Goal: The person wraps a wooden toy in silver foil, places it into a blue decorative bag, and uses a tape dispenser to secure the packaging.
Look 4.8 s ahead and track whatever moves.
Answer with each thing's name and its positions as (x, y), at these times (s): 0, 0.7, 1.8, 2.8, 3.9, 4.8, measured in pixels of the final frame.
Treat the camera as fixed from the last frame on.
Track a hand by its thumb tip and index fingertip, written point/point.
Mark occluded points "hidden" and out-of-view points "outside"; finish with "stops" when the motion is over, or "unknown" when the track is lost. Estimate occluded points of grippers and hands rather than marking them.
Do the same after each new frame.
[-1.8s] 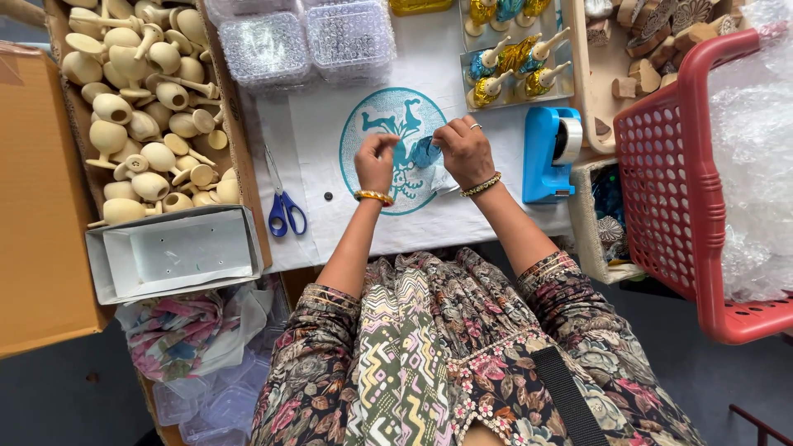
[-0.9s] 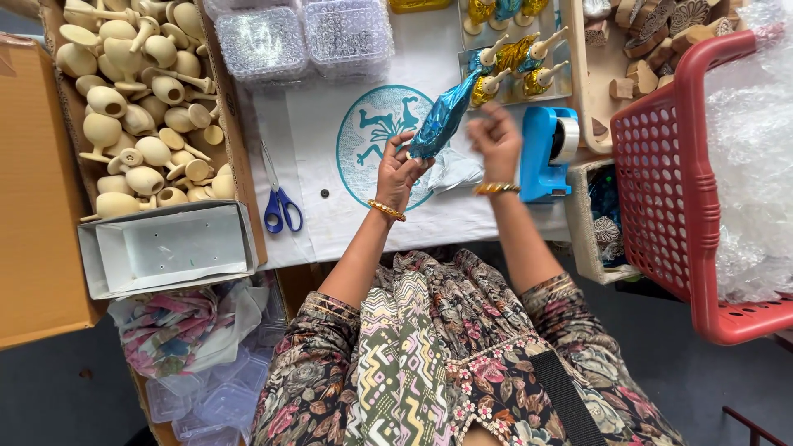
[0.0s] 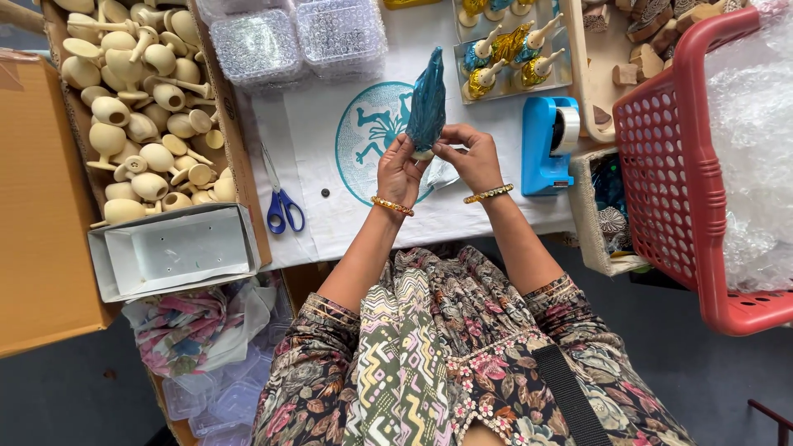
wooden toy wrapped in blue foil: (426, 108) (443, 108) (424, 105) (412, 99) (432, 124) (431, 126)
left hand: (406, 138)/(415, 135) (423, 136)/(426, 131) (424, 141)/(434, 132) (414, 138)/(429, 130) (430, 161)/(432, 157) (426, 149)/(423, 135)

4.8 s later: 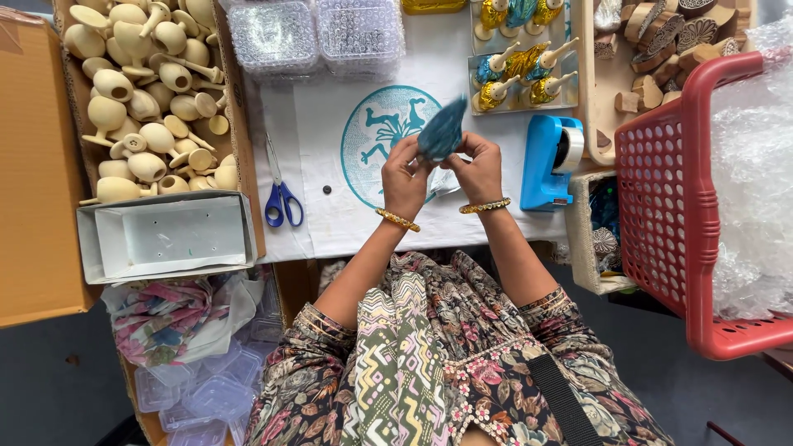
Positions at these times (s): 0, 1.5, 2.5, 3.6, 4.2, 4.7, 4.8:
wooden toy wrapped in blue foil: (441, 131) (429, 120) (407, 122) (399, 126) (401, 128) stops
right hand: (439, 150)/(445, 150) (443, 152)/(444, 149) (450, 155)/(442, 148) (448, 147)/(455, 131) (436, 150)/(438, 152) stops

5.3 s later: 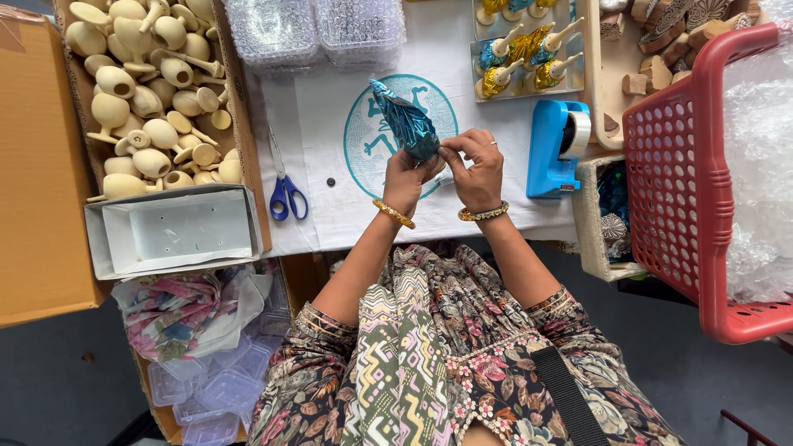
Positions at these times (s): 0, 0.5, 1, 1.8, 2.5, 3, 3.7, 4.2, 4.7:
wooden toy wrapped in blue foil: (409, 125) (409, 118) (409, 119) (407, 112) (408, 111) (498, 112) (529, 68) (530, 63) (530, 75)
left hand: (435, 157)/(434, 152) (436, 158)/(438, 152) (432, 162)/(431, 154) (429, 156)/(428, 146) (430, 152)/(425, 141) (458, 146)/(443, 128) (419, 185)/(404, 160) (421, 192)/(407, 169) (422, 192)/(410, 169)
right hand: (439, 149)/(442, 145) (442, 153)/(442, 149) (438, 156)/(437, 152) (443, 161)/(434, 145) (419, 161)/(431, 139) (458, 137)/(496, 104) (502, 82)/(548, 51) (516, 87)/(557, 53) (546, 83)/(546, 50)

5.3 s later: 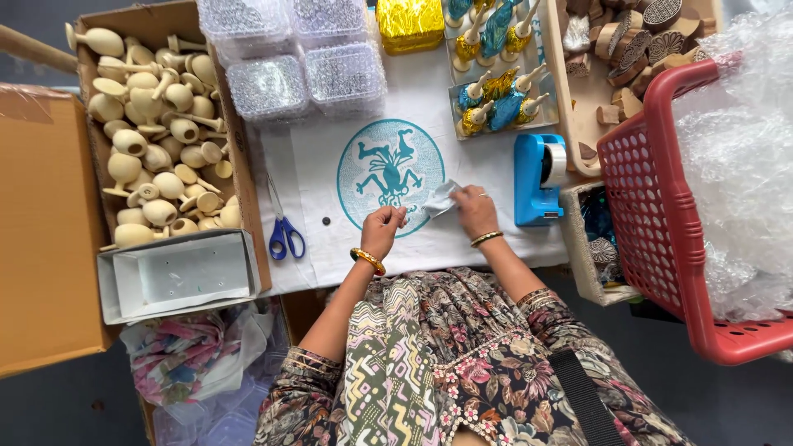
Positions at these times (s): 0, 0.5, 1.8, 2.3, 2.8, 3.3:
wooden toy wrapped in blue foil: (506, 110) (506, 110) (512, 107) stops
crumpled silver foil wrapper: (444, 198) (471, 193) stops
right hand: (460, 204)/(452, 196) (538, 98)/(529, 86) (523, 94)/(524, 92) (530, 96)/(534, 78) (531, 88)/(533, 88) (530, 90)/(531, 88)

